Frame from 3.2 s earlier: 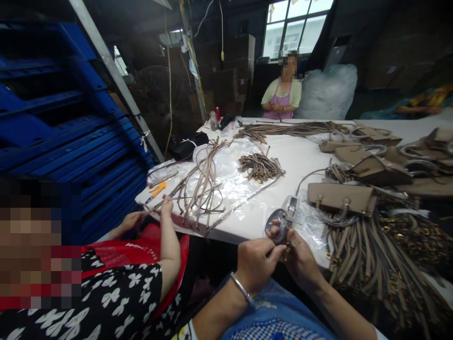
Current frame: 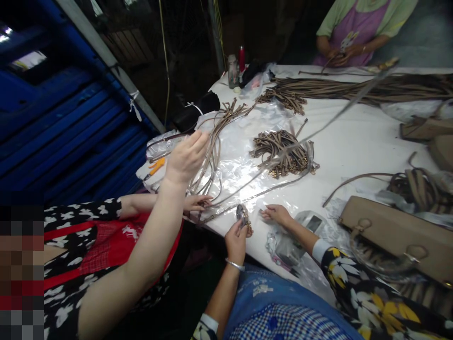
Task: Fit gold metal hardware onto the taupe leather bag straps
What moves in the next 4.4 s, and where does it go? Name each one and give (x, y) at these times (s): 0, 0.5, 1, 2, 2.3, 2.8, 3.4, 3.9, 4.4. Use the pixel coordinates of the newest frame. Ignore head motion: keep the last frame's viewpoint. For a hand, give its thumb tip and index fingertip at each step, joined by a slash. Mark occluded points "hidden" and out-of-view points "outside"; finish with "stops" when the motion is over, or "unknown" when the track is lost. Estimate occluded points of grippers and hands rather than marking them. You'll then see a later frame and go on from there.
coiled taupe strap in plastic with gold clasps: (243, 218) (246, 199) (252, 191) (251, 183) (251, 184) (251, 188) (235, 211) (228, 221) (234, 213)
long white paper strip: (259, 214) (280, 219) (280, 223) (279, 234) (284, 240) (271, 233) (263, 218) (256, 214) (255, 230)
left hand: (249, 224)/(246, 218) (252, 204)/(249, 201) (258, 195)/(254, 193) (257, 183)/(253, 189) (258, 184)/(254, 187) (259, 190)/(255, 191) (240, 216)/(236, 213) (234, 225)/(230, 221) (238, 210)/(237, 212)
right hand: (261, 209)/(261, 208) (273, 202)/(273, 212) (273, 211)/(269, 217) (274, 226)/(267, 223) (273, 228)/(266, 221) (269, 232)/(268, 240) (268, 213)/(265, 209) (259, 220)/(260, 217) (254, 228)/(258, 238)

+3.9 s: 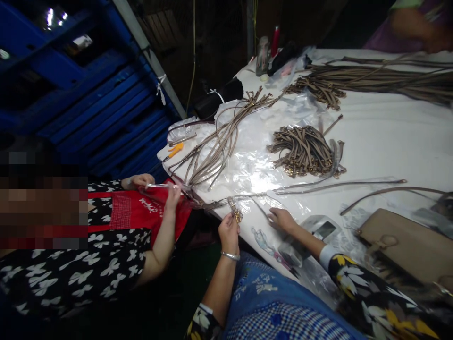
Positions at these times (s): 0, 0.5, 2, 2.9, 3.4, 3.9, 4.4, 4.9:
coiled taupe strap in plastic with gold clasps: (234, 210) (241, 204) (260, 177) (249, 184) (259, 190) (250, 194) (244, 203) (244, 206)
long white paper strip: (263, 210) (261, 223) (251, 215) (271, 200) stops
left hand: (239, 214)/(236, 211) (245, 202)/(244, 204) (266, 184)/(260, 189) (253, 190)/(249, 187) (262, 196)/(257, 193) (253, 199)/(251, 196) (247, 206)/(245, 203) (248, 209)/(246, 206)
right hand: (266, 215)/(268, 213) (259, 221)/(261, 232) (275, 203)/(262, 216) (342, 188)/(343, 187) unknown

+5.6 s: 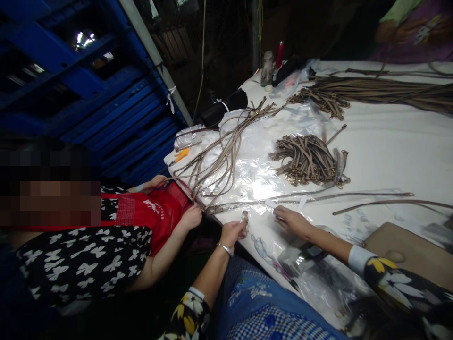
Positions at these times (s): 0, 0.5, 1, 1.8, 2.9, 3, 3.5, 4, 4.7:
coiled taupe strap in plastic with gold clasps: (245, 223) (254, 225) (258, 219) (268, 224) (262, 225) (260, 225) (261, 224) stops
long white paper strip: (273, 206) (281, 239) (280, 248) (272, 244) (269, 248) (267, 249) (269, 244) (269, 240) (266, 224)
left hand: (249, 220)/(247, 224) (257, 223)/(254, 229) (263, 223)/(259, 221) (270, 234)/(272, 233) (265, 235)/(263, 228) (263, 234)/(262, 227) (264, 233)/(261, 227) (265, 233)/(265, 226) (264, 227)/(266, 224)
right hand: (274, 222)/(274, 225) (272, 221)/(264, 224) (275, 228)/(273, 228) (270, 233)/(267, 235) (267, 235)/(263, 230) (264, 237)/(262, 231) (268, 232)/(267, 232) (268, 233)/(267, 232) (265, 223)/(267, 227)

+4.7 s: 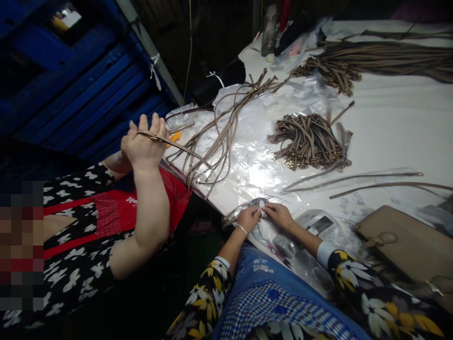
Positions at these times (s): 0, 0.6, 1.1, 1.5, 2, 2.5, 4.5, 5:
left hand: (260, 212)/(262, 209) (257, 208)/(258, 207) (259, 208)/(258, 207) (258, 206)/(258, 209) (261, 209)/(258, 205) (255, 199)/(252, 198) unknown
right hand: (261, 208)/(263, 212) (261, 212)/(264, 213) (262, 211)/(264, 213) (261, 211)/(263, 212) (260, 210)/(259, 208) (260, 217)/(263, 217) outside (387, 196)/(379, 193)

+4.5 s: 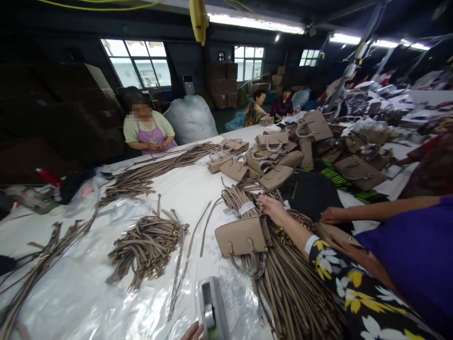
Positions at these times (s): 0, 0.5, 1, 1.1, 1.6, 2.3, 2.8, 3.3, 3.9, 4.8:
long taupe strap in clear plastic sleeve: (186, 264) (186, 264) (183, 270) (182, 270) (135, 298) hidden hidden hidden hidden hidden
right hand: (260, 194)/(260, 193) (199, 241)/(197, 242) (181, 276)/(179, 272) (181, 277)/(179, 272) (142, 296)/(136, 297) outside unknown

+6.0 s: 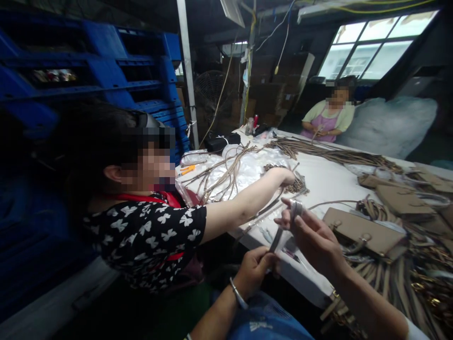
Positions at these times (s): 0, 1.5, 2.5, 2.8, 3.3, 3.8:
long taupe strap in clear plastic sleeve: (287, 225) (275, 263) (279, 225) (294, 218) (309, 193) (298, 205)
left hand: (274, 251)/(282, 262) (258, 249)/(269, 238) (271, 212)/(270, 221) (291, 227)/(291, 222) (303, 212)/(305, 224) (297, 201)/(292, 210)
right hand: (295, 221)/(283, 205) (287, 261)/(279, 276) (287, 231)/(285, 243) (304, 212)/(299, 218) (310, 194)/(305, 181) (297, 215)/(297, 217)

